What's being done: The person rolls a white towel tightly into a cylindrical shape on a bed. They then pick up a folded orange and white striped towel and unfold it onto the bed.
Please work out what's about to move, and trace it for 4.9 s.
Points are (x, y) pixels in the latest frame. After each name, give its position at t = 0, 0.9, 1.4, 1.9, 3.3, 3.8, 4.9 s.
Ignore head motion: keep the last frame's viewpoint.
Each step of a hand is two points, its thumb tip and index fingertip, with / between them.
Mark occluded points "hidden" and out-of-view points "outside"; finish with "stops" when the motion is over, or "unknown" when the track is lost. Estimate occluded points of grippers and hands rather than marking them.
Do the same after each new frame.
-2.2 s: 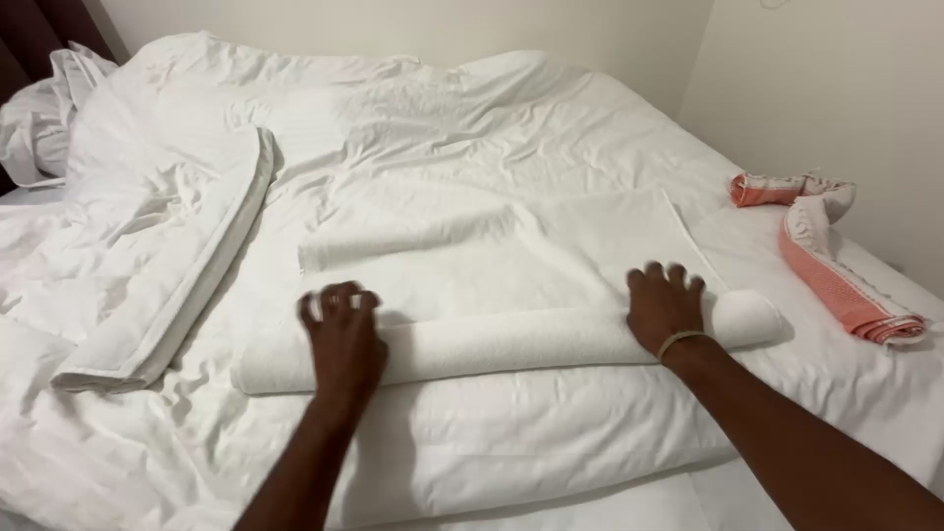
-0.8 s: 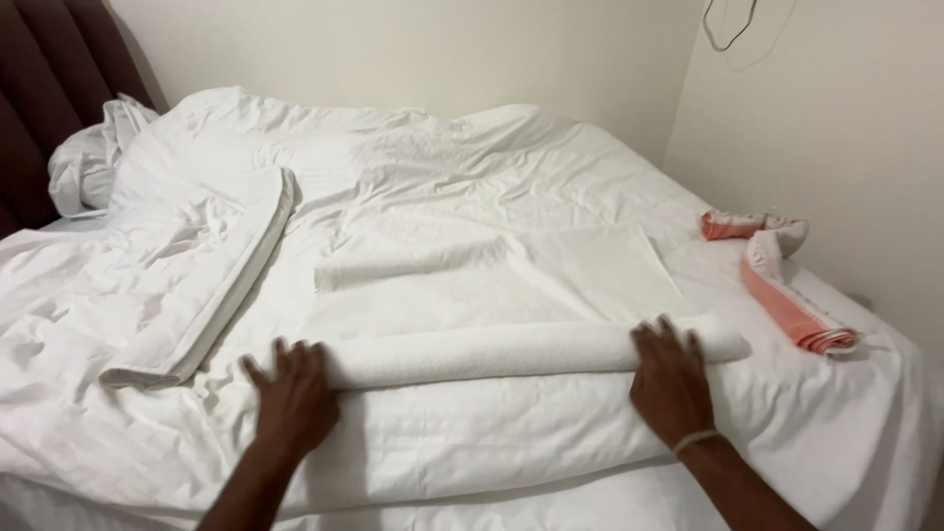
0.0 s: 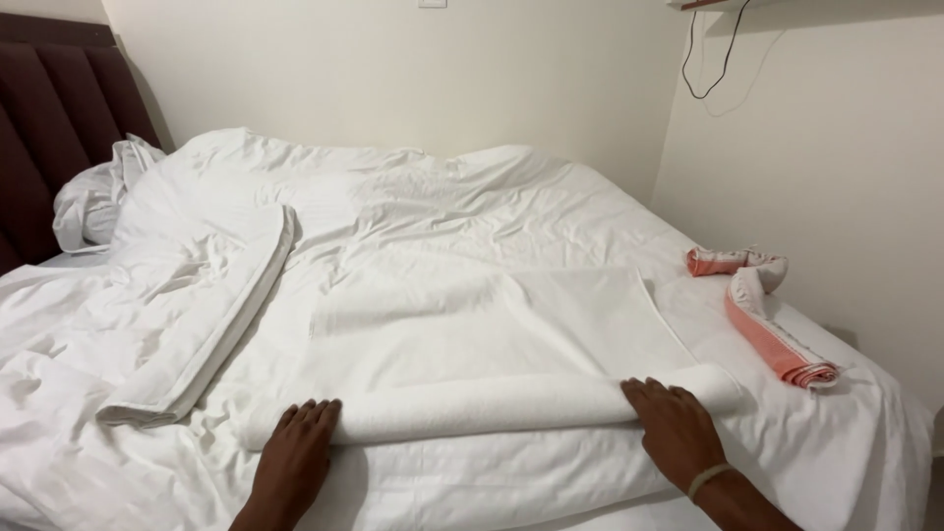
left hand: (320, 436)/(335, 397) (413, 372)/(381, 347) (412, 362)/(380, 340) (393, 360)/(365, 339) (476, 408)/(449, 367) (356, 461)/(368, 405) (411, 397)/(396, 414)
right hand: (657, 426)/(626, 383) (485, 370)/(485, 348) (622, 324)/(633, 300) (539, 379)/(538, 367) (542, 386)/(539, 374) (597, 423)/(588, 377) (524, 380)/(539, 381)

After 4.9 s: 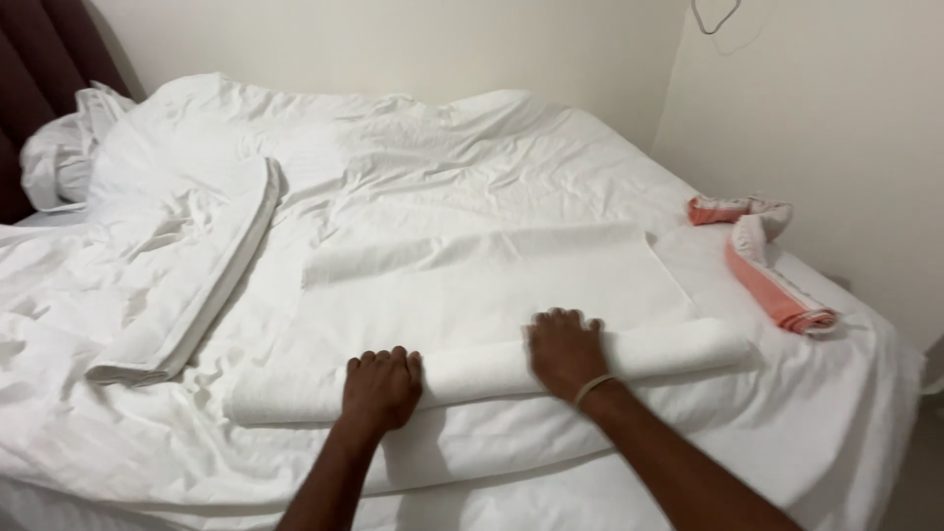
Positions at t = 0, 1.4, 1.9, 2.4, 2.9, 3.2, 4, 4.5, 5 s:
white towel, partly rolled: (487, 354) (503, 359) (506, 362) (515, 388) (513, 361) (508, 337) (503, 330) (490, 312) (499, 323)
left hand: (414, 357)/(400, 374) (349, 419)/(351, 378) (337, 428)/(358, 377) (345, 440)/(360, 411) (358, 390)/(357, 386) (364, 359)/(361, 363) (359, 327)/(357, 330) (462, 329)/(449, 306) (384, 337)/(369, 322)
right hand: (527, 337)/(542, 338) (657, 388)/(631, 330) (672, 384)/(645, 349) (687, 404)/(664, 378) (670, 352)/(656, 342) (658, 324)/(644, 317) (639, 298)/(631, 282) (470, 318)/(488, 297) (641, 315)/(638, 294)

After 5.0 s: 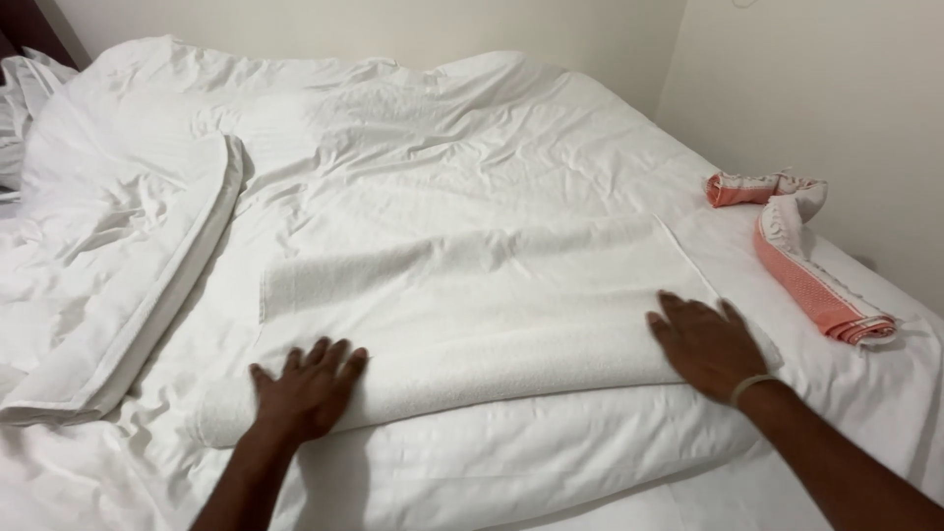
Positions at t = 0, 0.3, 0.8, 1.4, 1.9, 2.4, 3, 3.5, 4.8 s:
white towel, partly rolled: (494, 347) (516, 344) (499, 363) (497, 366) (493, 371) (493, 373) (501, 374) (506, 380) (493, 379)
left hand: (360, 364)/(343, 343) (317, 370)/(285, 360) (330, 442)/(291, 392) (341, 450)/(356, 373) (364, 437)/(371, 371) (468, 400)/(452, 360) (471, 411)/(454, 370) (472, 415)/(455, 375) (332, 472)/(329, 394)
right hand: (657, 334)/(652, 308) (738, 339)/(739, 312) (640, 397)/(634, 341) (649, 396)/(628, 340) (639, 403)/(620, 354) (495, 386)/(509, 348) (696, 374)/(704, 340) (602, 431)/(599, 362) (639, 421)/(617, 365)

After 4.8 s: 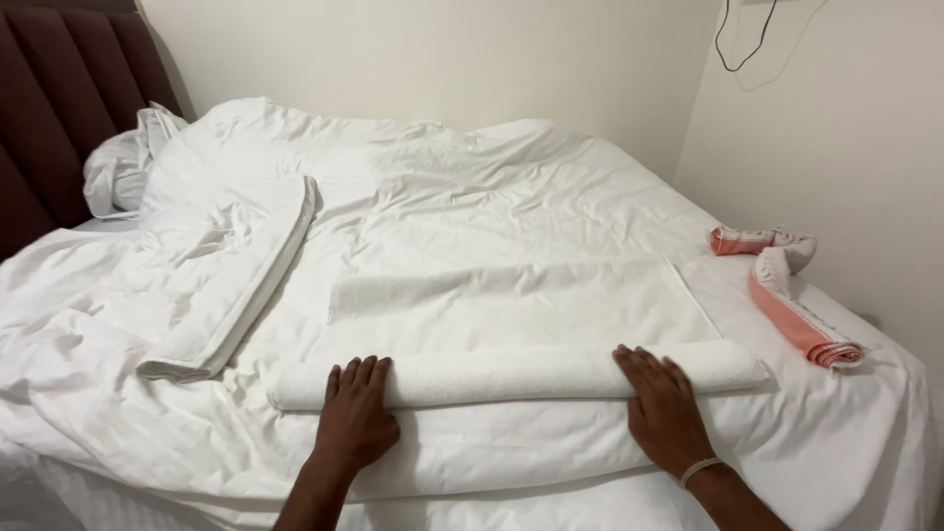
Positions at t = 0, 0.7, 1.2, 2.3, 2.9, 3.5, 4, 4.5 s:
white towel, partly rolled: (516, 357) (523, 374) (527, 395) (526, 368) (520, 352) (517, 341) (515, 348) (523, 350)
left hand: (386, 421)/(386, 362) (361, 426)/(378, 378) (365, 439)/(377, 403) (365, 402)/(370, 382) (382, 418)/(381, 361) (459, 360)/(439, 339) (456, 367)/(435, 342) (456, 372)/(436, 345)
right hand: (633, 398)/(617, 352) (680, 410)/(649, 369) (688, 425)/(669, 396) (693, 379)/(688, 365) (661, 372)/(667, 346) (492, 352)/(500, 323) (538, 361)/(544, 337) (675, 359)/(679, 339)

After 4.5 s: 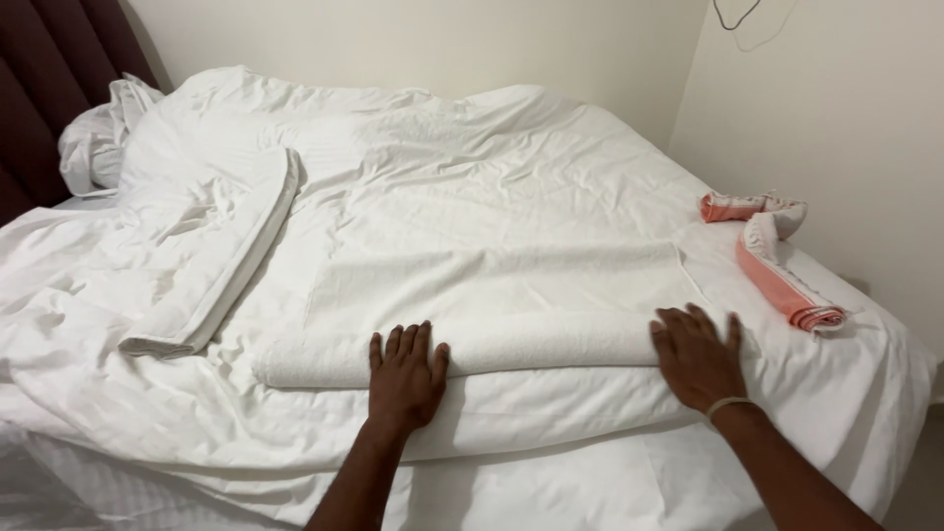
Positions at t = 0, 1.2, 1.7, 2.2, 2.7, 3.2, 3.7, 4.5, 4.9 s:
white towel, partly rolled: (509, 327) (506, 328) (508, 328) (503, 325) (504, 329) (504, 327) (499, 326) (501, 332) (495, 310)
left hand: (442, 350)/(422, 324) (439, 351)/(423, 326) (395, 334)/(384, 327) (334, 325)/(319, 328) (262, 377)/(257, 368) (281, 373)/(271, 374) (279, 371)/(270, 375) (299, 384)/(268, 361) (351, 344)/(362, 317)
right hand: (659, 334)/(663, 314) (626, 369)/(613, 321) (628, 371)/(614, 323) (624, 370)/(613, 322) (625, 372)/(615, 323) (667, 364)/(647, 314) (667, 366)/(649, 316) (674, 368)/(659, 325) (634, 312)/(615, 283)

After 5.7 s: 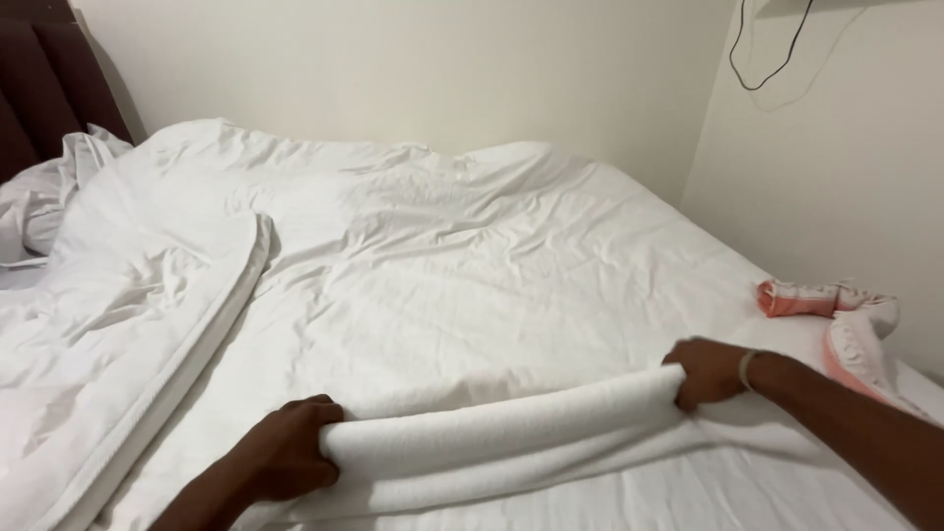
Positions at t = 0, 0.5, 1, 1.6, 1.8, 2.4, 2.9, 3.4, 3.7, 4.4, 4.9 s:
white towel, partly rolled: (504, 431) (504, 453) (488, 274) (506, 439) (511, 465) outside outside outside outside outside outside
left hand: (334, 475)/(352, 435) outside/(311, 495) (286, 309)/(296, 268) (302, 491)/(321, 444) outside/(308, 474) outside outside outside outside outside outside
right hand: (693, 408)/(662, 376) (713, 424)/(680, 401) (680, 290)/(658, 274) (707, 484)/(663, 416) (730, 523)/(684, 443) outside outside outside outside outside outside

